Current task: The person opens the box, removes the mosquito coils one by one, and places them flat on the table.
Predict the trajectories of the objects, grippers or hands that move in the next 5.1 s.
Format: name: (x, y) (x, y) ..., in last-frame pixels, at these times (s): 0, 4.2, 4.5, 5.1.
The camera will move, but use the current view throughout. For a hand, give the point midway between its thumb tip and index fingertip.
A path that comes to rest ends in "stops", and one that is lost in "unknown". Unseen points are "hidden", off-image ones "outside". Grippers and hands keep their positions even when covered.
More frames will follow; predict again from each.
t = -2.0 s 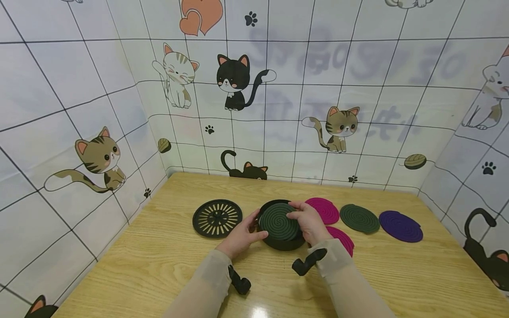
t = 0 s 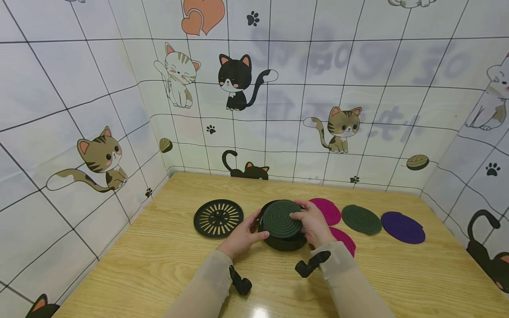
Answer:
dark green mosquito coil: (283, 218) hidden (382, 256) (382, 256)

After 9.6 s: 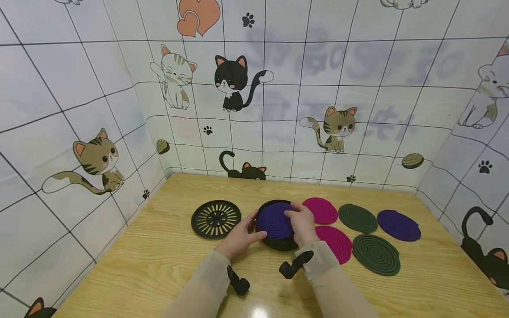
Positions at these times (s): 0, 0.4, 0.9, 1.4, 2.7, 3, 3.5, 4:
purple mosquito coil: (278, 221) (277, 221) (277, 220) (277, 220) (281, 213) (286, 210) (307, 210) (338, 217)
right hand: (292, 207) (291, 207) (292, 207) (290, 208) (296, 203) (302, 201) (322, 203) (353, 210)

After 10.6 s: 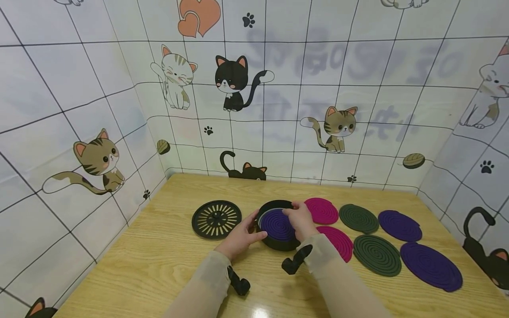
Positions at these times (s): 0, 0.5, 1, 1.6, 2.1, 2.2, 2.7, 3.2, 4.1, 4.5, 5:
purple mosquito coil: (280, 225) (278, 225) (278, 225) (278, 223) (278, 222) (278, 222) (279, 221) (280, 220) (296, 217) (311, 223) (324, 235)
right hand: (292, 206) (290, 207) (292, 205) (293, 207) (292, 208) (291, 208) (290, 209) (292, 209) (309, 207) (323, 212) (335, 222)

